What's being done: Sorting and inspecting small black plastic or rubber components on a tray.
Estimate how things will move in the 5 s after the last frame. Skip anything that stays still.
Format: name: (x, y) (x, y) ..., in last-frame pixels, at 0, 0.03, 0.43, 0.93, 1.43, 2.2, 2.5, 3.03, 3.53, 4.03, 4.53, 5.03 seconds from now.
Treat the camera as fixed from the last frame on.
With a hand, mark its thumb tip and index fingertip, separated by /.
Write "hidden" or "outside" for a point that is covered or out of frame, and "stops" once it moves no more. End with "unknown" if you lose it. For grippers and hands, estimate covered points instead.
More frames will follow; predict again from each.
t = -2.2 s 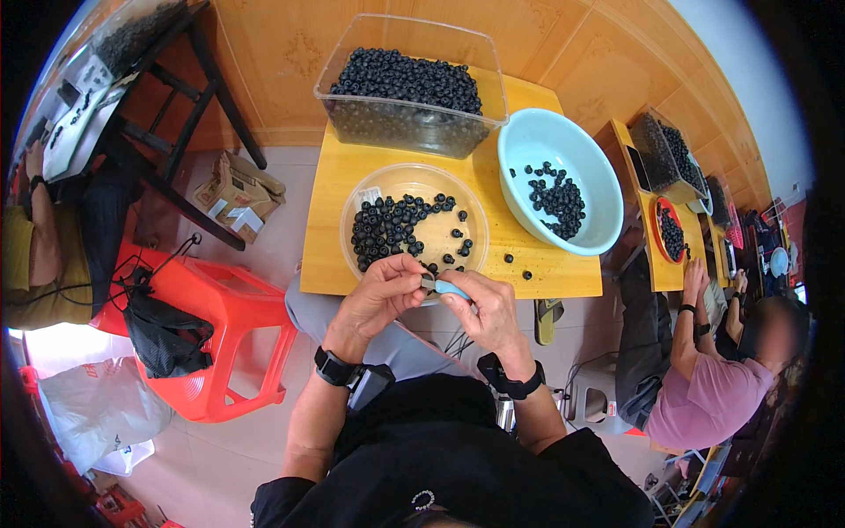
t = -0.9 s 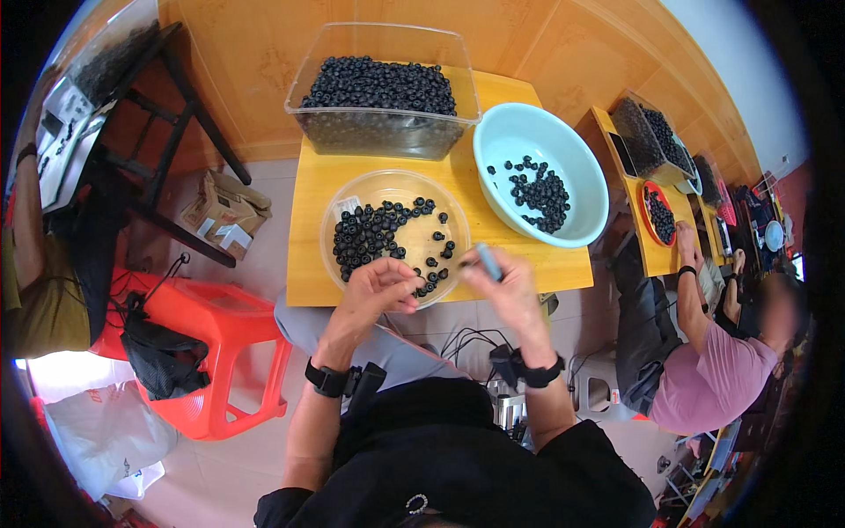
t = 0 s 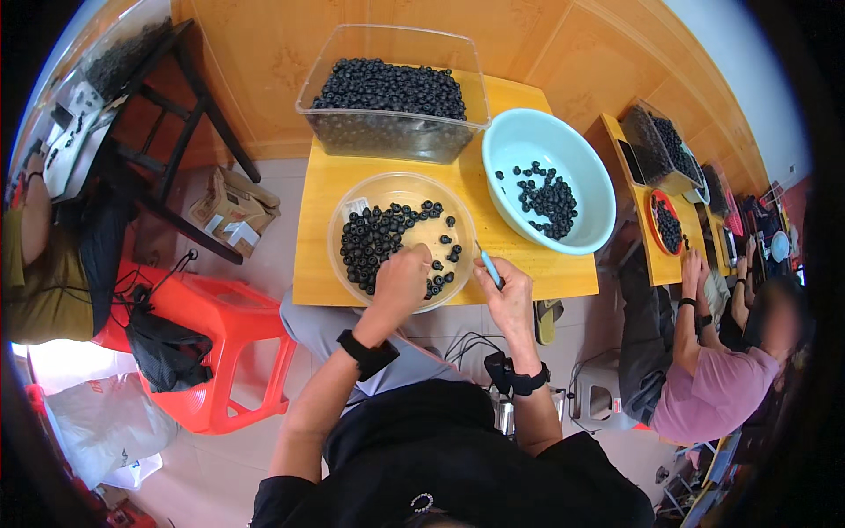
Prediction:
small knife with light blue handle: (488, 264) (488, 264) (461, 282) (436, 293) (436, 293) (441, 292) (482, 263) (424, 331) (377, 354) (370, 371) (464, 303) (483, 287)
small black round component: hidden hidden (419, 271) (417, 282) (417, 284) (419, 297) hidden hidden hidden hidden hidden hidden
left hand: (423, 268)/(423, 264) (424, 268)/(424, 263) (411, 273)/(416, 261) (407, 283)/(412, 271) (407, 282)/(410, 274) (409, 294)/(409, 280) (412, 289)/(414, 273) (365, 202)/(372, 196) (369, 191)/(369, 191) (403, 230)/(398, 231) (404, 269)/(405, 262) (406, 278)/(409, 268)
right hand: (480, 273)/(481, 264) (480, 273)/(481, 264) (452, 288)/(453, 276) (435, 303)/(436, 288) (435, 303)/(438, 288) (426, 307)/(431, 284) (470, 272)/(475, 252) (396, 336)/(395, 314) (351, 377)/(348, 322) (352, 388)/(336, 338) (441, 314)/(435, 299) (461, 293)/(456, 286)

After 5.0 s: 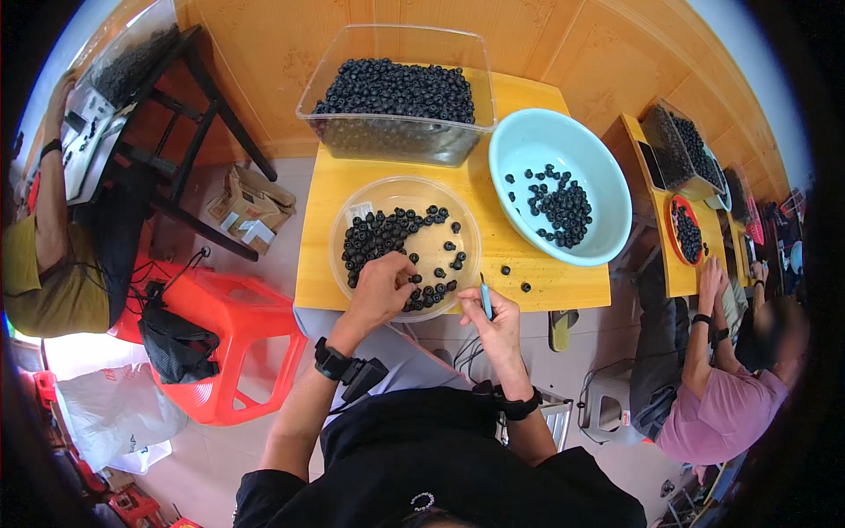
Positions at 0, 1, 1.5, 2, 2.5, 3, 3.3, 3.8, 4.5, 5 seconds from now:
small knife with light blue handle: (486, 297) (452, 286) (431, 304) (427, 303) (457, 276) (437, 306) (444, 306) (472, 294) (497, 277) (478, 282)
small black round component: (416, 279) (414, 288) (408, 288) (407, 292) (411, 312) (419, 303) (424, 322) (447, 302) hidden hidden
left hand: (409, 285)/(412, 274) (408, 294)/(414, 281) (398, 291)/(403, 279) (396, 294)/(401, 284) (401, 307)/(404, 297) (410, 299)/(410, 289) (416, 321)/(413, 305) (416, 303)/(418, 293) (412, 292)/(421, 282) (417, 297)/(429, 282)
right hand: (463, 302)/(458, 294) (448, 295)/(442, 290) (430, 311)/(430, 297) (428, 310)/(428, 296) (457, 289)/(458, 276) (422, 314)/(428, 293) (421, 331)/(422, 323) (449, 308)/(452, 293) (487, 281)/(490, 268) (471, 289)/(473, 280)

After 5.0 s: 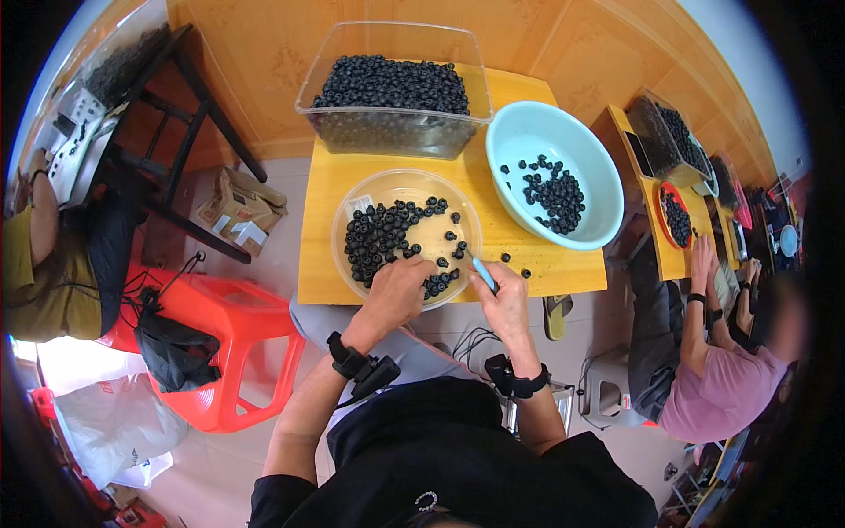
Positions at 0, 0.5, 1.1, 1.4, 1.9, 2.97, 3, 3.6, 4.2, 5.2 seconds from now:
small knife with light blue handle: (481, 269) (479, 274) (464, 275) (439, 289) (438, 293) (468, 281) (480, 272) (515, 250) (488, 265) (433, 294)
small black round component: hidden hidden (406, 265) (416, 279) (418, 282) hidden hidden hidden hidden hidden
left hand: (420, 288)/(431, 273) (424, 284)/(430, 274) (400, 266)/(406, 256) (403, 279)/(410, 268) (407, 284)/(413, 273) (427, 292)/(426, 281) (425, 288)/(425, 278) (422, 286)/(430, 277) (435, 286)/(436, 279) (405, 286)/(411, 270)
right hand: (474, 277)/(475, 268) (472, 280)/(472, 272) (460, 284)/(459, 275) (441, 295)/(439, 282) (440, 300)/(440, 286) (455, 294)/(459, 278) (469, 281)/(473, 266) (506, 254)/(512, 239) (483, 272)/(484, 262) (433, 304)/(433, 289)

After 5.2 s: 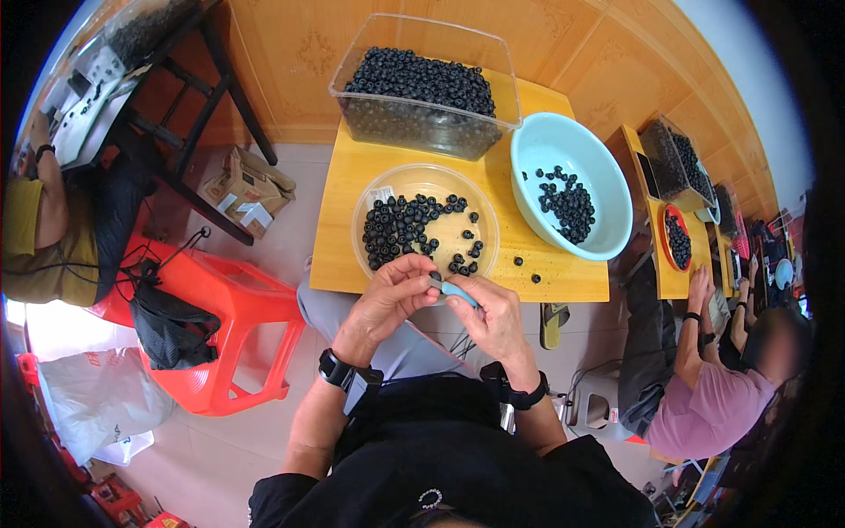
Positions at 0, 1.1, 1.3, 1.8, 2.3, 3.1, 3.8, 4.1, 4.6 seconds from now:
small knife with light blue handle: (452, 289) (472, 289) (460, 298) (582, 223) (500, 269) (467, 282) (452, 289) (460, 285) (472, 288)
small black round component: (436, 277) (441, 291) (442, 299) hidden hidden hidden hidden hidden hidden
small black round component: hidden hidden hidden hidden hidden (432, 270) (432, 278) (432, 283) (440, 288)
left hand: (425, 279)/(431, 264) (433, 293)/(431, 282) (434, 300)/(432, 287) (415, 269)/(416, 264) (439, 287)/(444, 281) (425, 271)/(429, 261) (424, 279)/(426, 270) (424, 282)/(423, 276) (432, 291)/(429, 279)
right hand: (451, 299)/(452, 284) (456, 298)/(460, 277) (443, 311)/(445, 292) (560, 225)/(571, 211) (494, 274)/(496, 264) (460, 289)/(461, 274) (451, 298)/(453, 283) (457, 285)/(458, 273) (453, 297)/(457, 277)

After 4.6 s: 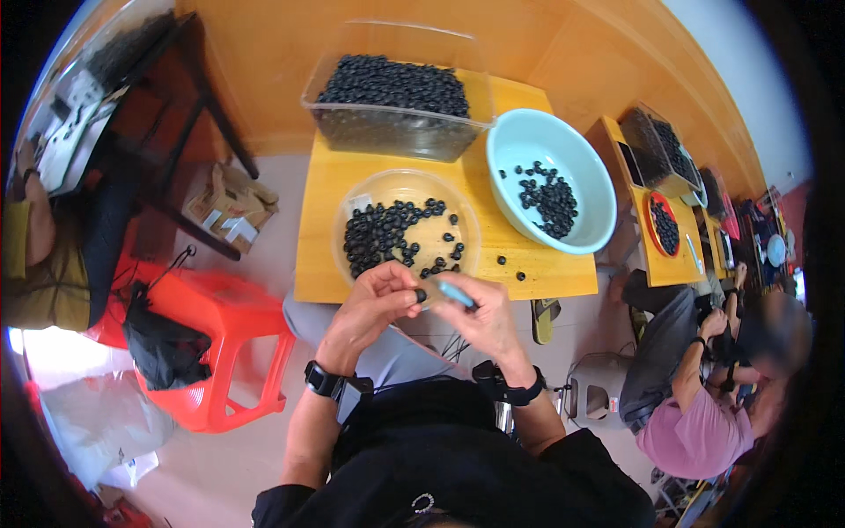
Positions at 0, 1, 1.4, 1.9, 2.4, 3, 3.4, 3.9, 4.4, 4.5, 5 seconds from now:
small knife with light blue handle: (452, 292) (492, 265) (452, 281) (457, 277) (462, 283) (438, 295) (469, 265) (440, 298) stops
small black round component: hidden hidden hidden (410, 302) (418, 282) (419, 282) (426, 301) (420, 285) stops
left hand: (412, 297)/(408, 286) (408, 295)/(410, 283) (416, 298)/(415, 298) (416, 316)/(419, 300) (409, 286)/(413, 272) (409, 286)/(416, 273) (413, 296)/(420, 285) (409, 285)/(415, 274) stops
right hand: (433, 302)/(436, 282) (490, 266)/(494, 253) (442, 289)/(441, 271) (443, 286)/(440, 274) (460, 289)/(459, 278) (438, 306)/(439, 290) (467, 277)/(467, 268) (443, 307)/(443, 289) (442, 309)/(443, 288) (442, 308)/(443, 288) (438, 302)/(439, 285)

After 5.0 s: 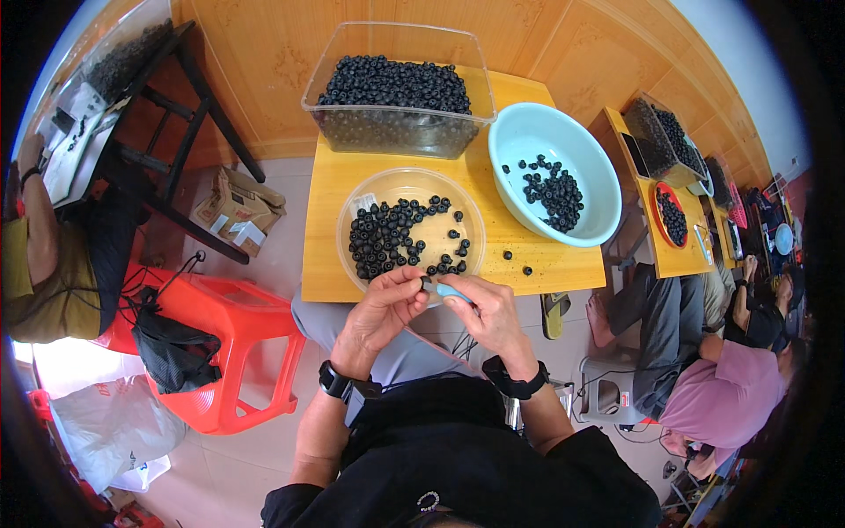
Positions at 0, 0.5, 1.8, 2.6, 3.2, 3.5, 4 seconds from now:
small knife with light blue handle: (446, 290) (469, 267) (484, 263) (476, 264) (451, 290) stops
left hand: (414, 280)/(420, 272) (411, 287)/(416, 277) (427, 274)/(425, 265) (431, 276)/(428, 264) (425, 281)/(430, 269) (422, 281)/(427, 272) (416, 281)/(416, 277)
right hand: (446, 298)/(446, 281) (465, 277)/(466, 265) (479, 268)/(480, 258) (468, 272)/(472, 258) (452, 301)/(451, 281) (452, 302)/(451, 282) (449, 296)/(446, 278)

